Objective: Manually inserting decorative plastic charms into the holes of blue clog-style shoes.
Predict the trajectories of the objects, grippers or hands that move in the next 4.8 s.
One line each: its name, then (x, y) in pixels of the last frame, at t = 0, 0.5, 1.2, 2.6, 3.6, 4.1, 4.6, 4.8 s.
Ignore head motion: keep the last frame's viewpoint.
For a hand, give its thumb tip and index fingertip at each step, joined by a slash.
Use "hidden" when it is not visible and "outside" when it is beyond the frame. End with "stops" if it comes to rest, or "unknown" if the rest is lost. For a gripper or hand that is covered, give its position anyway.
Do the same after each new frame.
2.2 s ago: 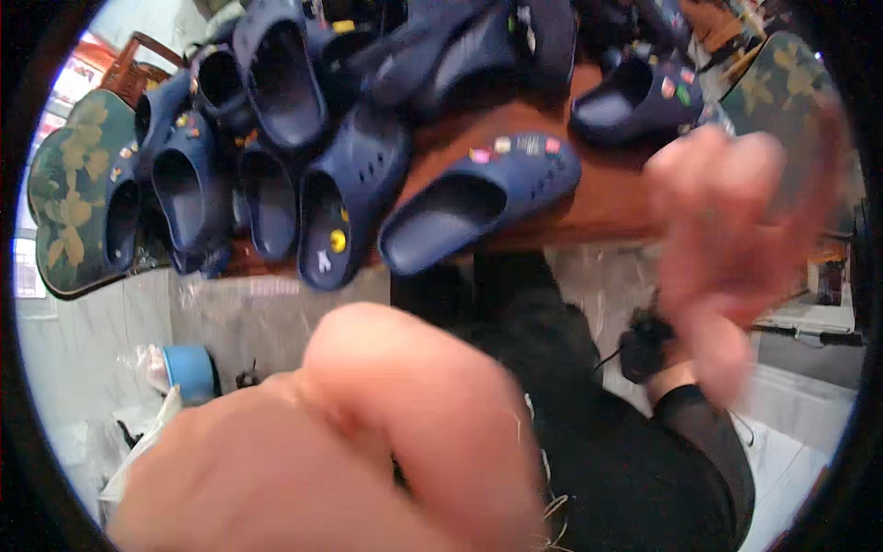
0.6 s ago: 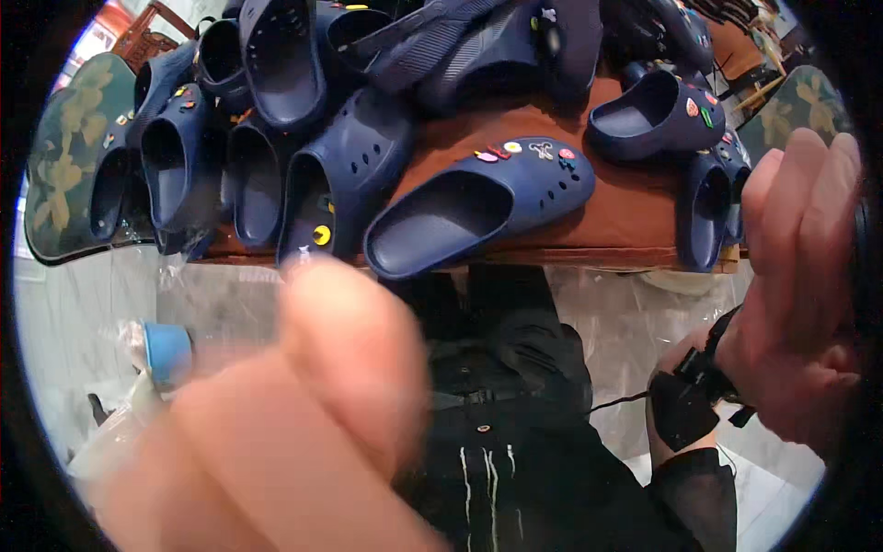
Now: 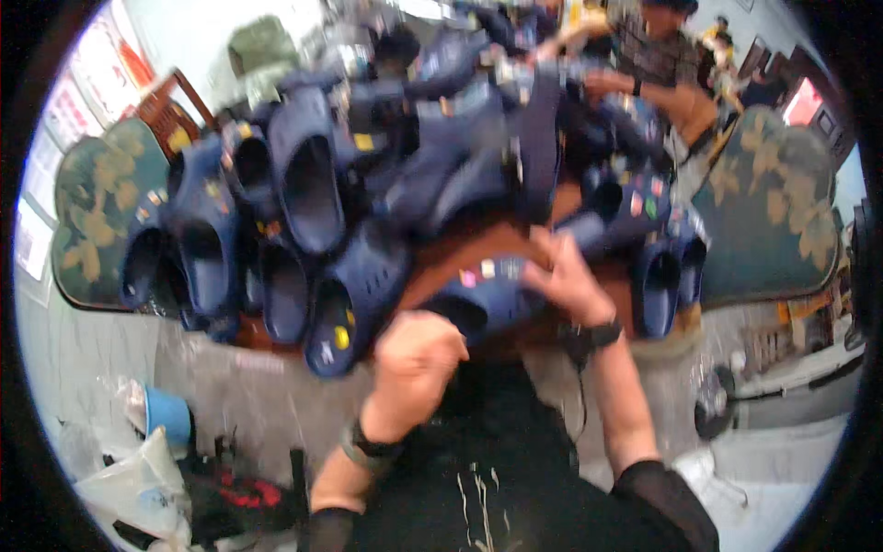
navy blue clog: (483, 299) (456, 320) (455, 329) (449, 326) (452, 322) stops
left hand: (452, 355)/(451, 353) (486, 300)/(494, 314) (478, 308)/(488, 317) (485, 300)/(493, 306) (480, 296)/(489, 306) (479, 291)/(481, 304) (476, 287)/(474, 297) (477, 294)/(482, 299)
right hand: (521, 275)/(529, 241) (513, 276)/(523, 275) (509, 278)/(522, 289) (485, 265)/(497, 270) (489, 269)/(498, 274) (493, 264)/(506, 273) (487, 265)/(498, 269) (486, 265)/(496, 272)

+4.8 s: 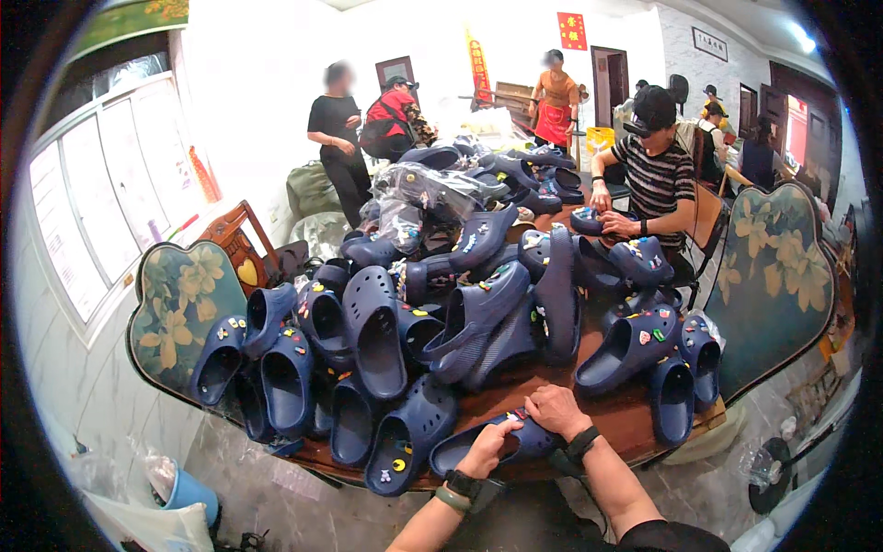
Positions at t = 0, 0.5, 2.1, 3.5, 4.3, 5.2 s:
right hand: (525, 401)/(534, 406) (529, 397)/(538, 404) (527, 404)/(534, 405) (537, 412)/(545, 414) (540, 395)/(538, 392) (508, 410)/(523, 413)

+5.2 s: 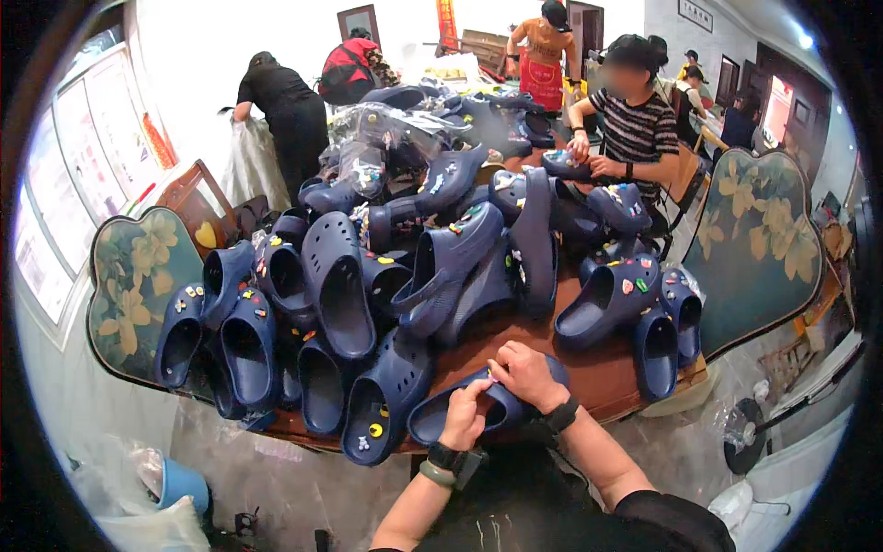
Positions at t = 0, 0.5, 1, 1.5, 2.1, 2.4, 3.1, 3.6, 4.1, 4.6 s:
left hand: (485, 381)/(489, 378) (488, 387)/(493, 382) (498, 391)/(503, 388) (499, 398)/(503, 390) (487, 370)/(495, 375) (478, 373)/(484, 397) (483, 369)/(497, 381) (483, 377)/(494, 380) (478, 369)/(496, 373) (485, 361)/(500, 368)
right hand: (489, 364)/(504, 367) (495, 370)/(510, 375) (506, 374)/(517, 377) (503, 378)/(518, 384) (496, 365)/(507, 368) (490, 373)/(494, 372) (487, 376)/(501, 381) (491, 371)/(503, 377) (502, 374)/(517, 382) (599, 337)/(587, 356)

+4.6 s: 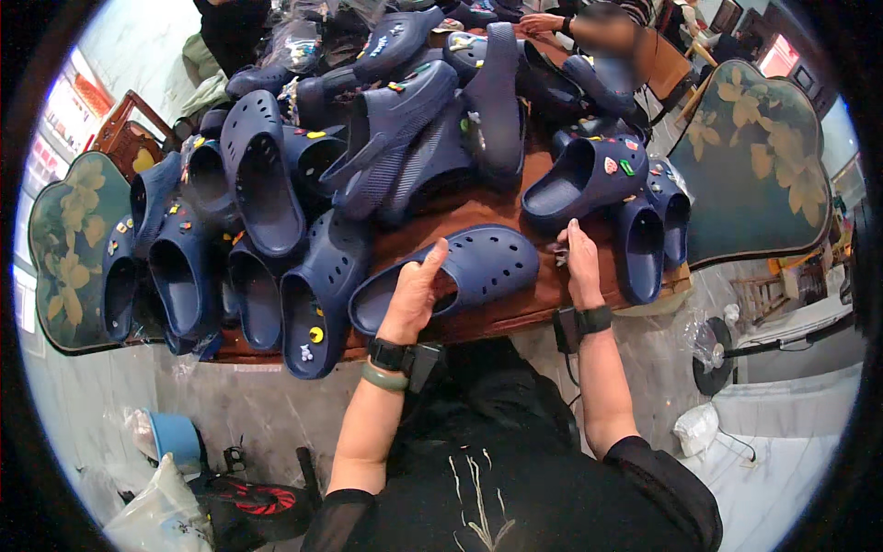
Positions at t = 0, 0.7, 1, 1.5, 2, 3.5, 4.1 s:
navy blue clog: (446, 280) (448, 302) (447, 302) (447, 303) (441, 306) (449, 299) (449, 301)
gray and white cartoon charm: hidden hidden hidden (554, 246) (460, 271) (451, 261) (451, 261)
left hand: (438, 244)/(457, 251) (434, 279)/(456, 281) (448, 286)/(460, 279) (467, 291)/(468, 271) (472, 293)/(475, 273) (436, 273)/(452, 284) (457, 282)/(467, 279)
right hand: (574, 221)/(559, 242) (541, 269)/(546, 252) (544, 266)/(548, 256) (553, 254)/(559, 246) (479, 274)/(474, 270) (547, 256)/(552, 241) (513, 295)/(516, 284)

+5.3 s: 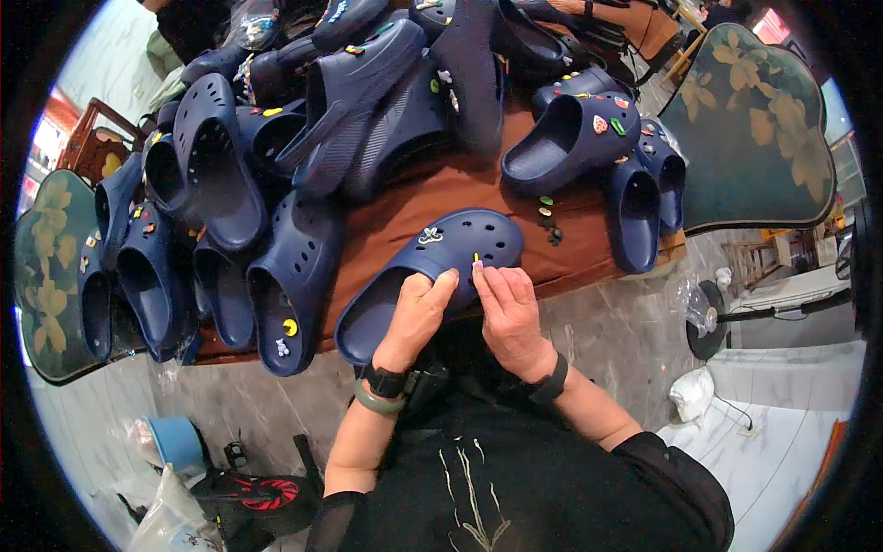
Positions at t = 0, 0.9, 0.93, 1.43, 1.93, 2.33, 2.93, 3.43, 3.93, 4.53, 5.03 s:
pink strawberry-like charm: hidden (553, 229) (553, 228) (499, 244) (490, 247) (484, 249) (481, 244) (485, 257) stops
left hand: (453, 271)/(457, 285) (473, 290)/(467, 259) (473, 290)/(467, 259) (472, 294)/(467, 260) (474, 293)/(470, 264) (472, 295)/(473, 277) (470, 288)/(473, 269) (481, 290)/(483, 276) (492, 281)/(488, 276) (474, 286)/(480, 267) (468, 291)/(468, 274)
right hand: (486, 300)/(477, 268) (551, 233)/(559, 226) (551, 234)/(559, 226) (500, 251)/(504, 237) (502, 273)/(492, 247) (500, 279)/(488, 246) (492, 278)/(483, 244) (500, 254)/(498, 249) (499, 243)/(496, 200) (497, 259)/(494, 224) (515, 238)/(518, 227)

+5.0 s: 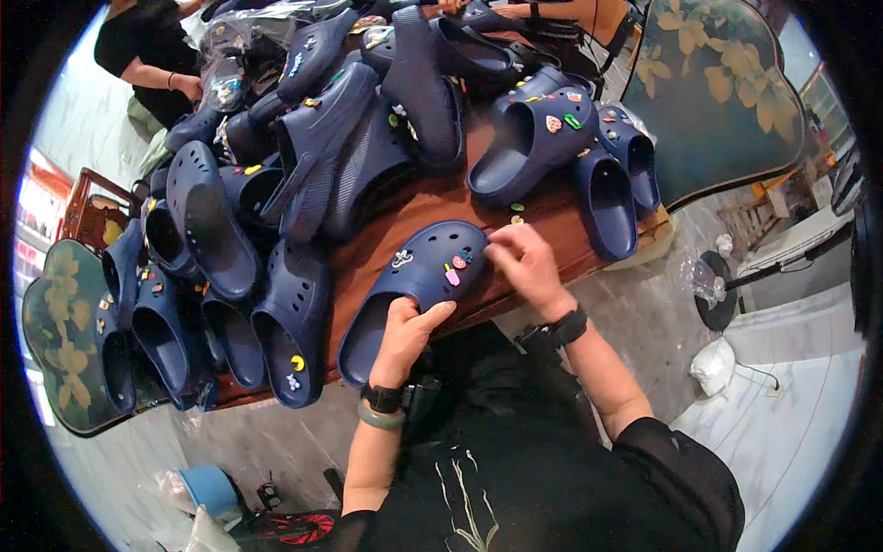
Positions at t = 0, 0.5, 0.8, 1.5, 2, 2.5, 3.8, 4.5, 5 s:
white and yellow round charm: (517, 219) (513, 222) (463, 226) (429, 240) (440, 243) stops
small red charm: hidden hidden hidden hidden hidden (518, 228) (457, 293) stops
left hand: (453, 305)/(452, 290) (462, 315)/(458, 291) (464, 314)/(459, 284) (459, 304)/(444, 318) (461, 305)/(456, 309) (456, 311)/(453, 288) (455, 307)/(453, 300) (448, 292)/(442, 304) (448, 294)/(445, 286)
right hand: (494, 248)/(495, 237) (512, 224)/(517, 218) (468, 231)/(470, 221) (437, 244)/(437, 237) (444, 248)/(443, 238) (525, 228)/(527, 220) (459, 294)/(461, 307) (449, 291)/(472, 311) (512, 225)/(519, 229)

